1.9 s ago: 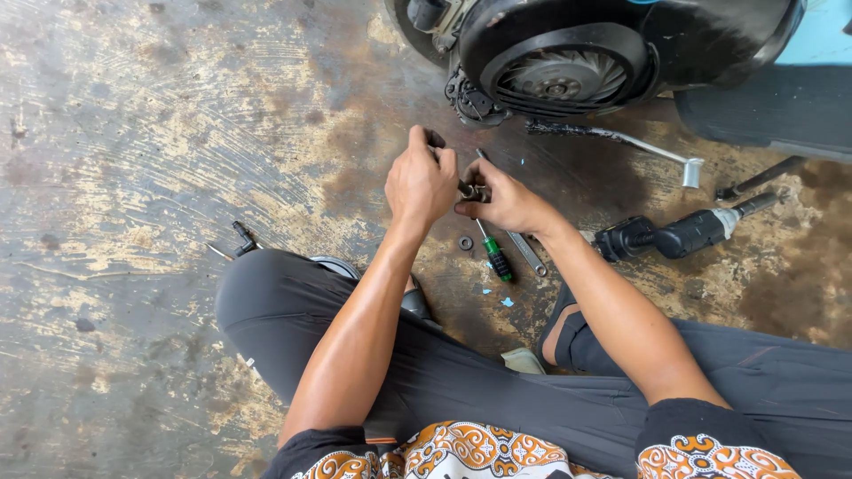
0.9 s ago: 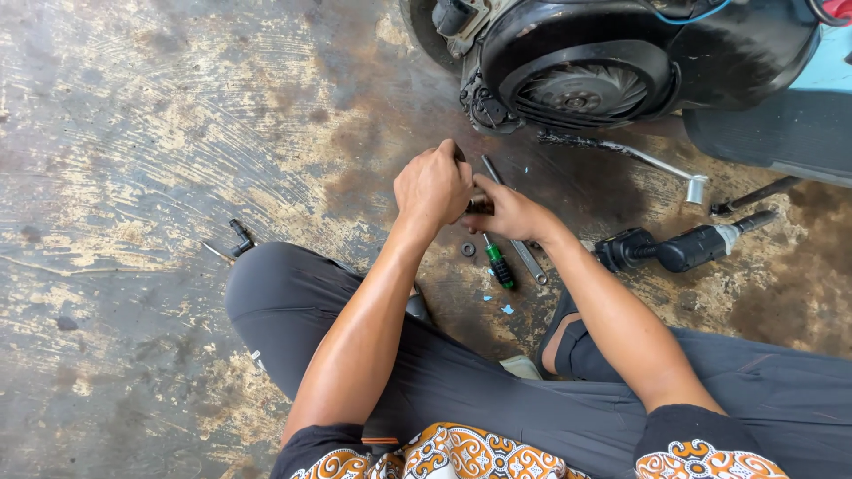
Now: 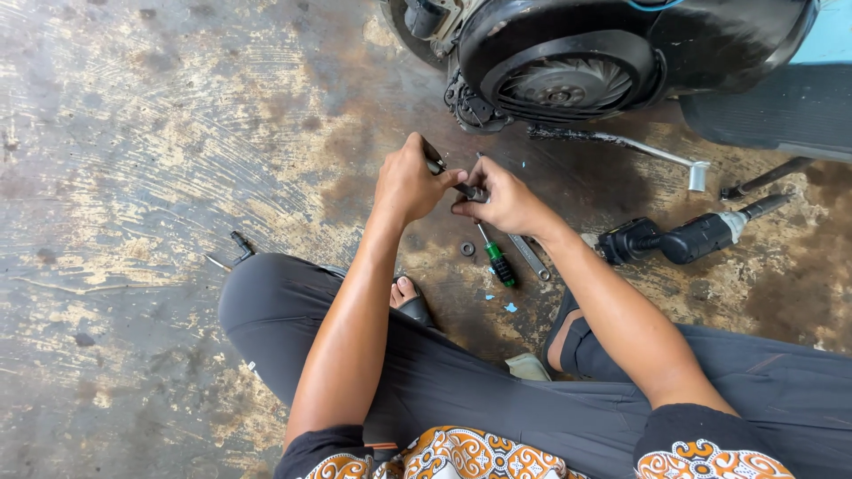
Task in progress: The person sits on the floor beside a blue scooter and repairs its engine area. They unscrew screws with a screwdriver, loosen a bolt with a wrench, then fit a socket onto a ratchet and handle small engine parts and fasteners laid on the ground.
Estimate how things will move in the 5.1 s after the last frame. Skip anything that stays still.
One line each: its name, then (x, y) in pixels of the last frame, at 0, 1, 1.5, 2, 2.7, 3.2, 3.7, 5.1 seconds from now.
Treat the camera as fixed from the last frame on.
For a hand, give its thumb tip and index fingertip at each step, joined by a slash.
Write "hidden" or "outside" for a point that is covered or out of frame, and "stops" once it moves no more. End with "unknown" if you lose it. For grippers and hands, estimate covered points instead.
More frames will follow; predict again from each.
dark threaded puller bolt with toothed collar: (446, 176) (435, 178) (430, 176) (428, 159) (445, 159) (444, 154) (445, 158) (494, 173)
silver threaded socket sleeve: (467, 247) (467, 247) (474, 210) (485, 148) (505, 165) (507, 153) (500, 162) (552, 129)
left hand: (457, 178)/(432, 164) (445, 167)/(424, 157) (438, 167)/(416, 160) (425, 139)/(409, 149) (438, 136)/(429, 148) (440, 132)/(426, 142) (441, 133)/(427, 144) (458, 155)/(478, 177)
right hand: (454, 210)/(466, 188) (478, 230)/(470, 228) (464, 254)/(469, 245) (473, 160)/(478, 140) (495, 182)/(486, 140) (489, 167)/(490, 142) (500, 143)/(501, 172) (532, 124)/(525, 130)

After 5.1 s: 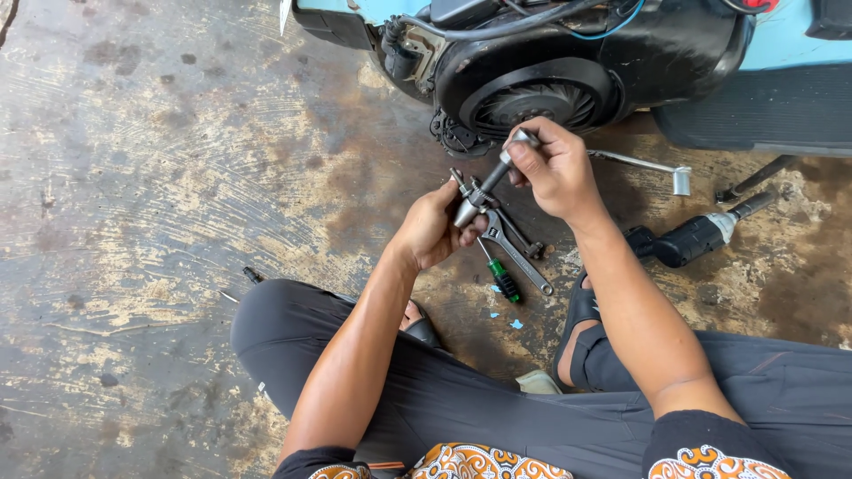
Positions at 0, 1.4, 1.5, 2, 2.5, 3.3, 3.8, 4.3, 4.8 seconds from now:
dark threaded puller bolt with toothed collar: (482, 190) (461, 179) (460, 177) (451, 177) stops
silver threaded socket sleeve: (519, 145) (496, 161) (495, 159) (487, 164) (485, 171) (490, 171) (486, 170) stops
left hand: (449, 177)/(469, 195) (452, 170)/(459, 183) (448, 167)/(456, 180) (429, 156)/(450, 183) (428, 164)/(443, 188) stops
right hand: (508, 142)/(504, 148) (484, 181)/(482, 128) (493, 175)/(484, 155) (497, 154)/(503, 174) (496, 164)/(491, 130) (492, 187)/(490, 130) (493, 186)/(484, 138) (491, 180)/(483, 135) (494, 154)/(490, 137)

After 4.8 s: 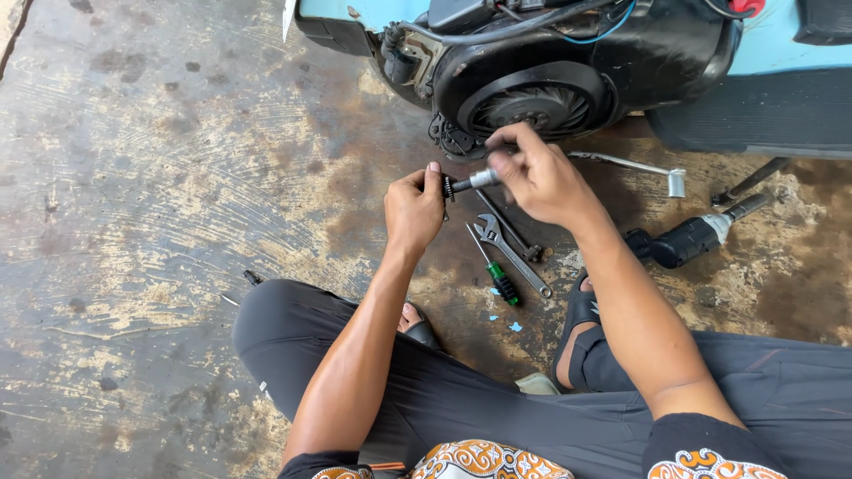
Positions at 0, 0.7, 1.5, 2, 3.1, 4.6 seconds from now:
right hand: (494, 159)/(490, 142) (496, 158)/(487, 142) (486, 185)/(482, 175) (492, 183)/(496, 187) (491, 200)/(475, 158) (487, 177)/(481, 183)

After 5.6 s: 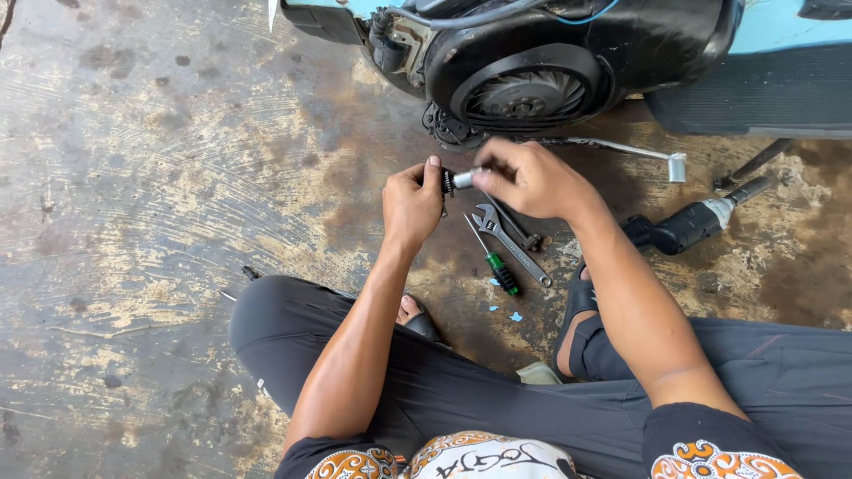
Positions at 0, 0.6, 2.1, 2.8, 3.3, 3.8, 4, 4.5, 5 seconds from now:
dark threaded puller bolt with toothed collar: (446, 182) (445, 181) (444, 190) (384, 200) (184, 310) (310, 262) (337, 262) (442, 227) (449, 225)
silver threaded socket sleeve: (465, 178) (466, 177) (463, 185) (393, 180) (169, 291) (302, 244) (328, 240) (428, 209) (433, 208)
silver adjustable wrench: (510, 242) (510, 242) (506, 235) (454, 222) (343, 246) (316, 251) (344, 243) (442, 210) (447, 206)
long dark metal wrench bar: (507, 216) (507, 216) (499, 219) (439, 203) (310, 223) (291, 212) (325, 203) (413, 171) (424, 169)
wooden-handled screwdriver: (228, 295) (228, 295) (228, 295) (228, 295) (228, 295) (228, 295) (228, 295) (234, 298) (230, 278)
left hand: (430, 160)/(446, 183) (432, 162)/(446, 186) (434, 167)/(444, 196) (377, 183)/(386, 205) (149, 304)/(185, 302) (285, 254)/(319, 264) (272, 270)/(264, 285) (283, 286)/(246, 311) (271, 280)/(257, 281)
right hand: (477, 181)/(476, 175) (475, 191)/(471, 164) (507, 251)/(523, 239) (448, 237)/(462, 230) (337, 254)/(336, 249) (297, 251)/(307, 249) (323, 246)/(333, 240) (423, 220)/(436, 214) (426, 220)/(441, 211)

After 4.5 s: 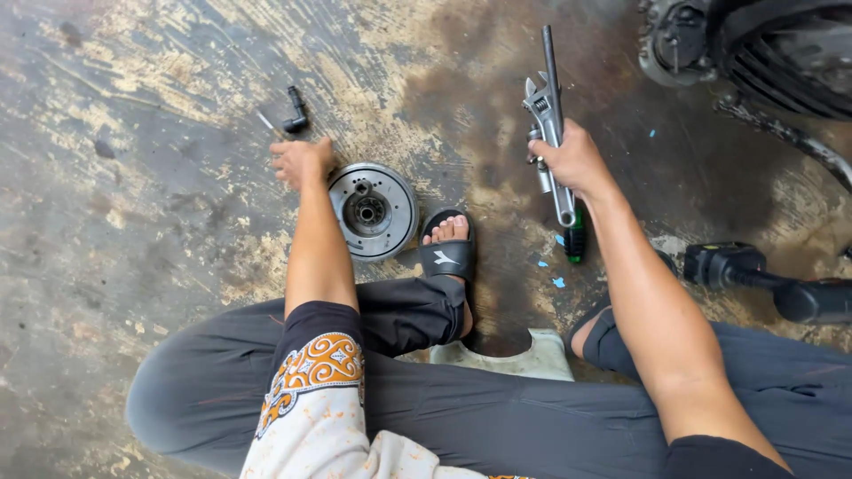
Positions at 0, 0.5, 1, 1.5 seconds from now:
dark threaded puller bolt with toothed collar: (542, 165) (547, 166) (512, 164) hidden
silver threaded socket sleeve: (537, 137) (540, 138) (505, 143) hidden
silver adjustable wrench: (552, 146) (558, 144) (522, 149) (588, 189)
long dark metal wrench bar: (552, 85) (562, 87) (517, 96) (592, 143)
wooden-handled screwdriver: (277, 134) (288, 113) (358, 161) (528, 141)
left hand: (325, 141)/(277, 150) (321, 131)/(304, 125) (369, 177)/(352, 173) (526, 162)/(508, 153)
right hand: (525, 148)/(542, 147) (526, 149)/(546, 145) (500, 155)/(513, 144) (567, 193)/(591, 180)

